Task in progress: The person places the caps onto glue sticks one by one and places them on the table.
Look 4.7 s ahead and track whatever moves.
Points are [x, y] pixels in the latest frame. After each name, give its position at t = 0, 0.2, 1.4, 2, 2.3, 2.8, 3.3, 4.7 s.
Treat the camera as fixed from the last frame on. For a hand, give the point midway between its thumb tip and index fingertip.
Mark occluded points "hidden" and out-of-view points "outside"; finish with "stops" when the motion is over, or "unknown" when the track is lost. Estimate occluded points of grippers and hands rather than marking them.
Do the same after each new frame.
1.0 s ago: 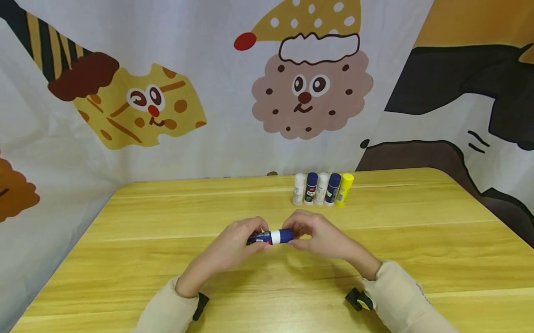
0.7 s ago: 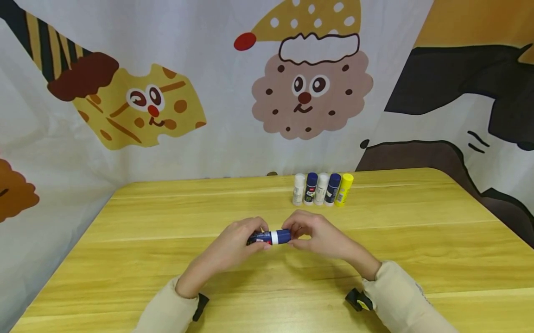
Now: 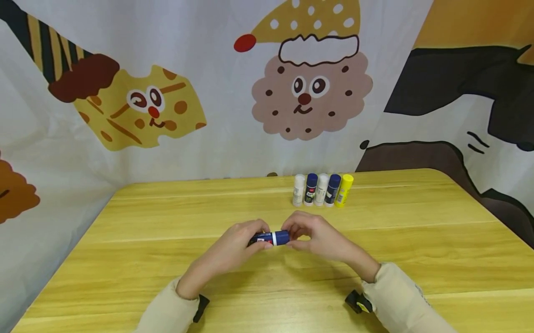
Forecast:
blue glue stick: [263, 240] [263, 240] [263, 239] [262, 238] [262, 237] [263, 239] [264, 242] [300, 225]
blue glue stick cap: [283, 238] [283, 237] [281, 237] [281, 237] [280, 235] [281, 237] [281, 238] [311, 211]
left hand: [272, 242] [272, 242] [274, 242] [273, 241] [273, 239] [274, 241] [274, 243] [260, 231]
right hand: [286, 241] [286, 241] [285, 242] [285, 240] [284, 239] [284, 242] [284, 241] [312, 213]

